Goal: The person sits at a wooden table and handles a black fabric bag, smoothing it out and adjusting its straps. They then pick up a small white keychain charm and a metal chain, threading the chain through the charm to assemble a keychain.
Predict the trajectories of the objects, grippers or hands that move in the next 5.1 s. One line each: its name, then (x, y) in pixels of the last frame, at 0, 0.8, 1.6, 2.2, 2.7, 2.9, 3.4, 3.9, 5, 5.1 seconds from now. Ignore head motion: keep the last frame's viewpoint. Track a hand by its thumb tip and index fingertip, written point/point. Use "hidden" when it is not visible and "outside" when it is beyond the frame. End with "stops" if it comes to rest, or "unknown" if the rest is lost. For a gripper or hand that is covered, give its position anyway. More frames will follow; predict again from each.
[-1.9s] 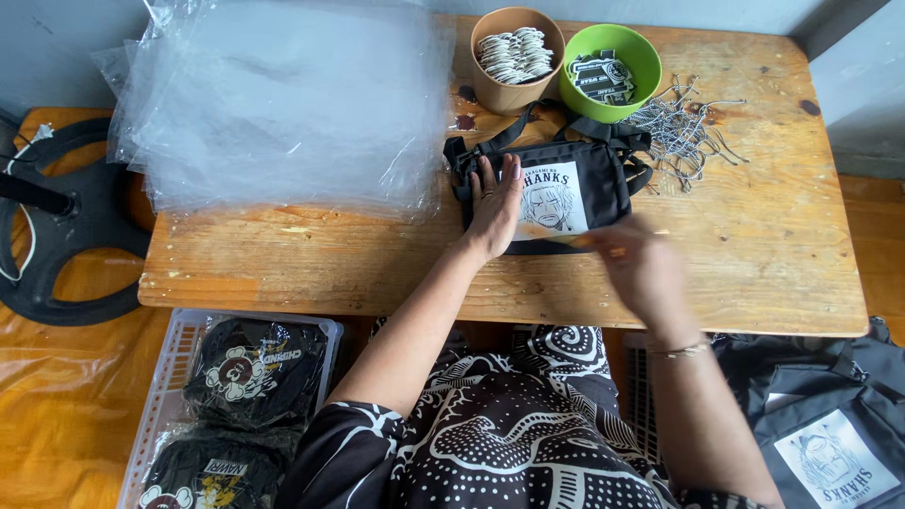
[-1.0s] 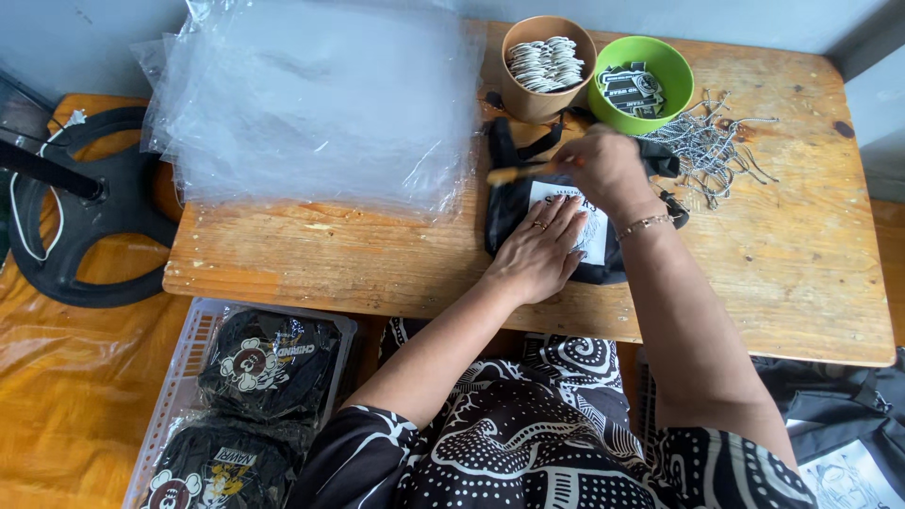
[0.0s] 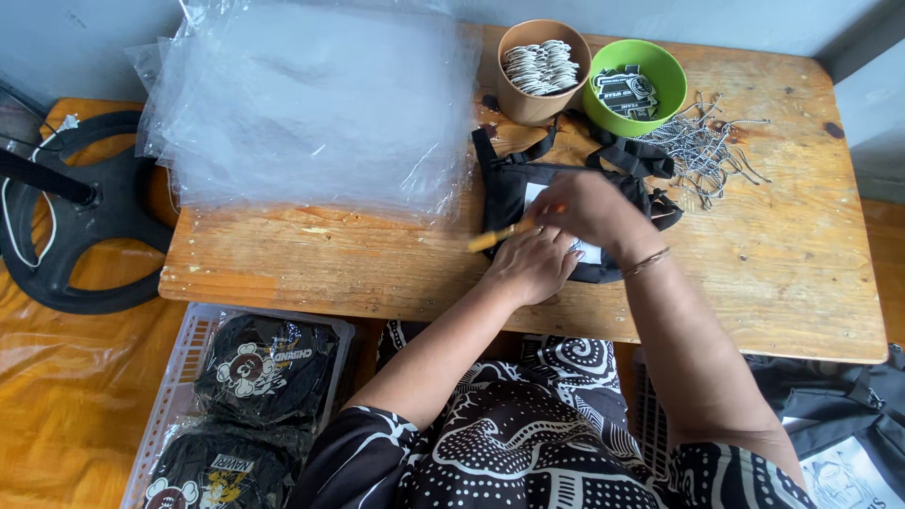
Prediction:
orange toothbrush: (518, 228) (658, 231) (741, 248) (700, 231) (714, 258) (714, 268) (725, 236) (666, 236) (656, 223) (656, 223)
left hand: (575, 254)/(567, 241) (585, 252)/(575, 205) (581, 258)/(573, 213) (582, 256)/(574, 212) (594, 278)/(575, 213) (587, 285)/(577, 216) (594, 282)/(576, 222) (591, 283)/(580, 228) (563, 239)/(543, 190) (561, 237)/(546, 189)
right hand: (536, 218)/(530, 213) (671, 235)/(672, 232) (712, 248)/(718, 240) (688, 251)/(700, 244) (716, 283)/(718, 275) (711, 287)/(715, 279) (727, 258)/(733, 243) (656, 248)/(664, 240) (553, 198)/(546, 176) (552, 191)/(550, 172)

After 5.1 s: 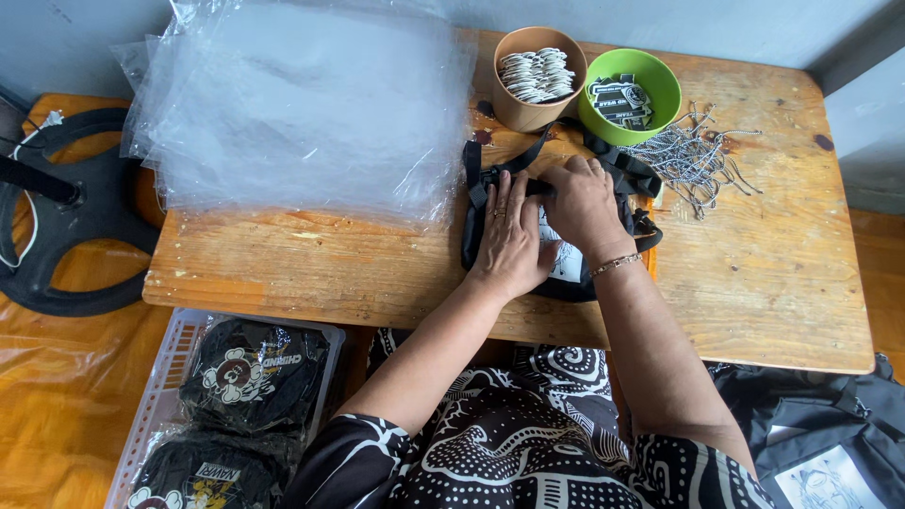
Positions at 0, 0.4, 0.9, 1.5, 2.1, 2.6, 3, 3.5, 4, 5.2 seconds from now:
left hand: (555, 246)/(541, 198) (538, 220)/(539, 189) (532, 216)/(541, 208) (531, 213)/(536, 209) (535, 212)/(539, 210) (541, 213)/(534, 201) (526, 215)/(527, 205) (531, 206)/(502, 156) (540, 230)/(568, 159) (560, 217)/(554, 205)
right hand: (546, 199)/(544, 180) (560, 216)/(552, 206) (544, 161)/(515, 145) (578, 170)/(572, 164) (559, 182)/(547, 177) (554, 191)/(592, 219) (557, 191)/(575, 216) (545, 218)/(565, 203) (549, 211)/(567, 187) (620, 165)/(628, 151)

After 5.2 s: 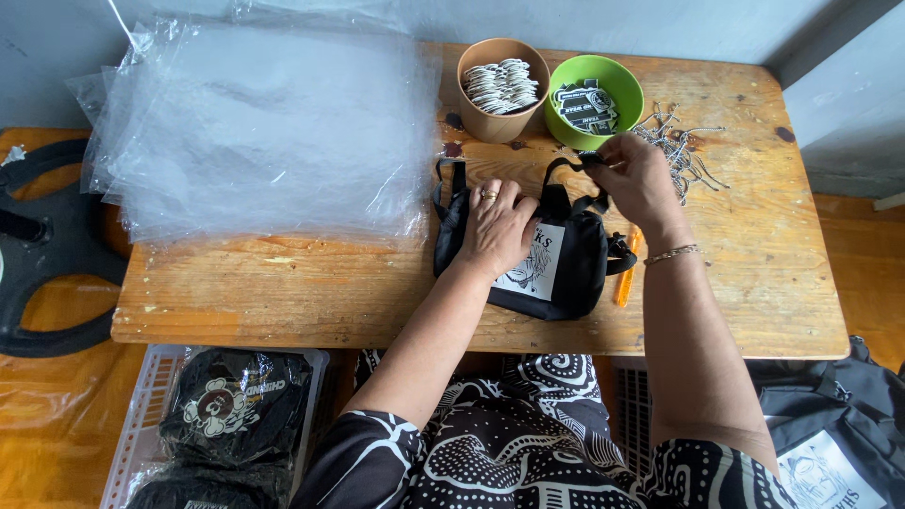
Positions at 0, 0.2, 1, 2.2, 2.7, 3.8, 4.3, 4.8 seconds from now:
left hand: (535, 224)/(529, 212) (535, 223)/(528, 214) (536, 218)/(534, 205) (546, 218)/(526, 193) (543, 217)/(527, 194) (524, 190)/(502, 197) stops
right hand: (589, 169)/(597, 154) (560, 163)/(568, 147) (545, 181)/(558, 148) (531, 179)/(526, 173) (547, 231)/(549, 209) (523, 220)/(532, 214) (518, 225)/(529, 223) (514, 220)/(506, 206)

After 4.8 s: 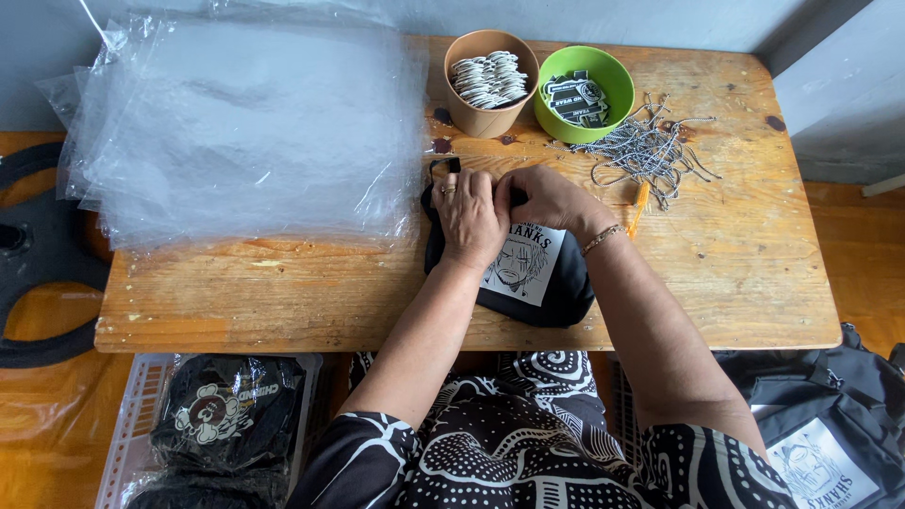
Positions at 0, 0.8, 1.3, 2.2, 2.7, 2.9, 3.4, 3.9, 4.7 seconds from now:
black fabric bag with white SHANKS print: (511, 259) (515, 254) (517, 260) (514, 258) (515, 258) (516, 259) (515, 256) (516, 254) (515, 240)
left hand: (513, 180)/(490, 192) (505, 176)/(488, 180) (549, 224)/(526, 219) (533, 223)/(520, 212) (525, 229)/(518, 210) (527, 228)/(517, 206) (491, 210)/(491, 193) (489, 209)/(478, 191) (529, 211)/(511, 181)
right hand: (506, 217)/(498, 202) (532, 232)/(542, 199) (534, 221)/(532, 221) (539, 208)/(538, 188) (511, 258)/(531, 215) (516, 252)/(529, 212) (514, 256)/(525, 208) (501, 259)/(526, 208) (538, 244)/(545, 200)

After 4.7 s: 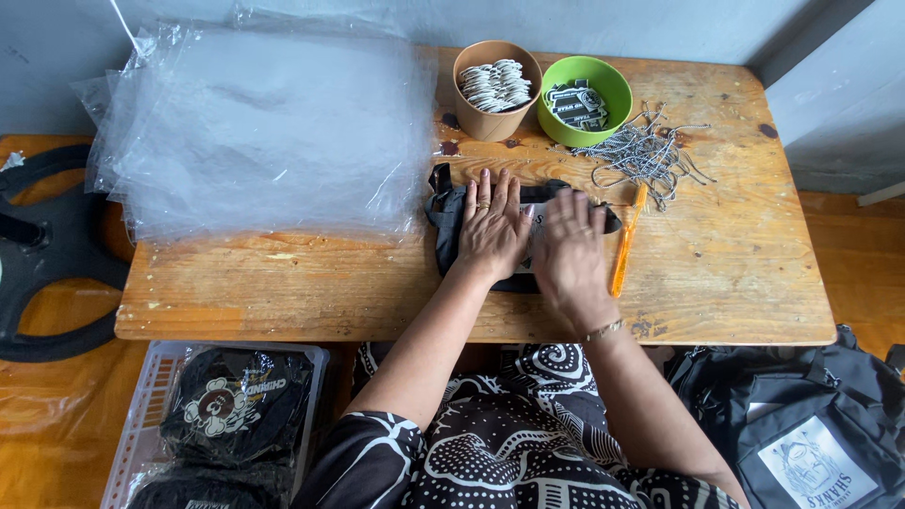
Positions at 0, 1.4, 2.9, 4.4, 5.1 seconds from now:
black fabric bag with white SHANKS print: (518, 238) (516, 238) (515, 237) (553, 160) (527, 221)
left hand: (532, 209)/(514, 182) (530, 229)/(515, 187) (520, 226)/(513, 186) (512, 175)/(527, 175) (532, 214)/(522, 178)
right hand: (541, 242)/(547, 199) (510, 226)/(537, 193) (524, 228)/(530, 194) (589, 174)/(589, 163) (551, 209)/(549, 174)

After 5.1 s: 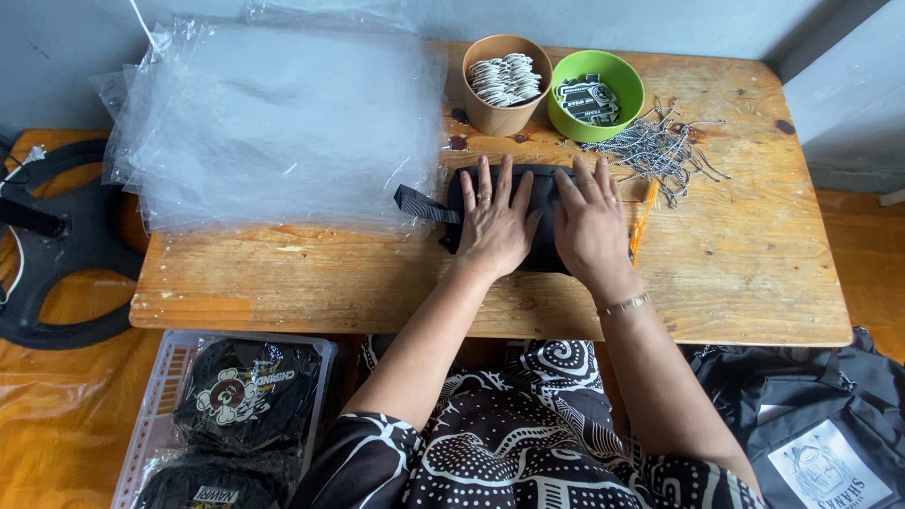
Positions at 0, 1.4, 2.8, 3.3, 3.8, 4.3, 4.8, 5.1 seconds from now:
left hand: (539, 211)/(529, 175) (546, 221)/(537, 192) (543, 234)/(534, 230) (554, 205)/(534, 189) (557, 227)/(549, 203) (551, 227)/(549, 194) (548, 249)/(546, 204) (543, 251)/(530, 200)
right hand: (558, 206)/(556, 170) (551, 268)/(551, 233) (532, 274)/(533, 259) (501, 261)/(525, 258) (495, 267)/(518, 243) (492, 274)/(525, 241) (529, 282)/(537, 289) (521, 214)/(547, 191)

